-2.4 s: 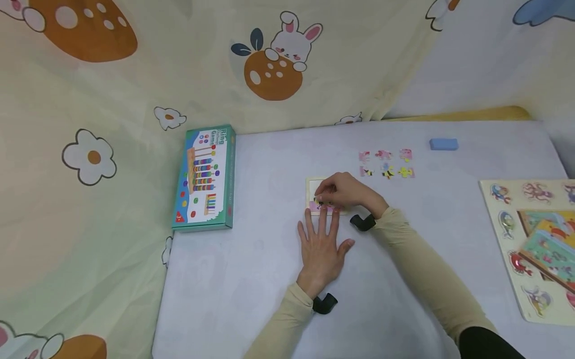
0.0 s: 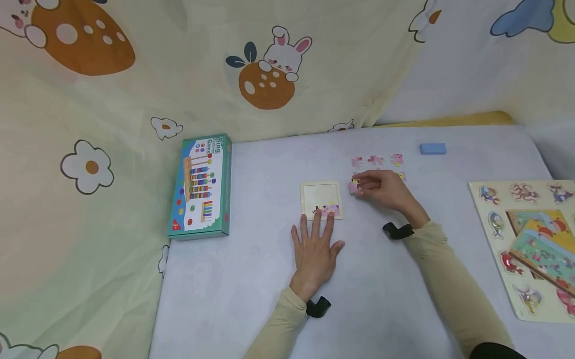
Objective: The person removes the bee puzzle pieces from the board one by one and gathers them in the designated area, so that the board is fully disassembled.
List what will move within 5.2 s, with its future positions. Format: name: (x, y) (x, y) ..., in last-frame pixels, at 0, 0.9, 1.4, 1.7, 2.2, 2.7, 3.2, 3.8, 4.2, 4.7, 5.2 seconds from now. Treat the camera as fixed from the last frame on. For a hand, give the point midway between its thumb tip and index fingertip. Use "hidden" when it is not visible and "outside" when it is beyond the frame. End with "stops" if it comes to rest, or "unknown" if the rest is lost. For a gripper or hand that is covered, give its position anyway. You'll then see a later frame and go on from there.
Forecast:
pink and black edge puzzle piece: (323, 210) (323, 210) (323, 210) (320, 211) (320, 208) (317, 204) (342, 180) (383, 178) (385, 191) stops
right hand: (358, 186) (368, 193) (336, 196) (321, 210) (321, 211) (317, 204) (340, 183) (385, 178) (390, 192) (389, 192) (382, 191)

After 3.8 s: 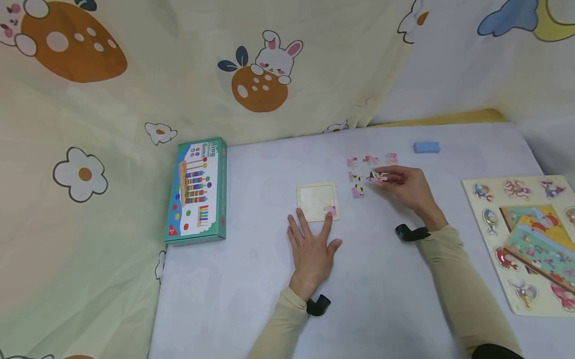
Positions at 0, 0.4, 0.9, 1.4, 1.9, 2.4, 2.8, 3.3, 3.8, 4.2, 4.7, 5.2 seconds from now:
pink and black edge puzzle piece: (377, 177) (380, 190) (379, 190) (377, 190) (378, 192) (378, 192) (378, 192) (378, 192) (378, 192) (378, 192) (378, 192) hidden
pink flower corner puzzle piece: (331, 210) (331, 210) (331, 210) (331, 210) (330, 211) (329, 210) (329, 211) (338, 208) (338, 207) (339, 208) (337, 208) (374, 196)
right hand: (380, 178) (385, 192) (384, 191) (377, 190) (334, 208) (331, 209) (332, 211) (348, 204) (338, 209) (337, 208) (339, 209) (374, 196)

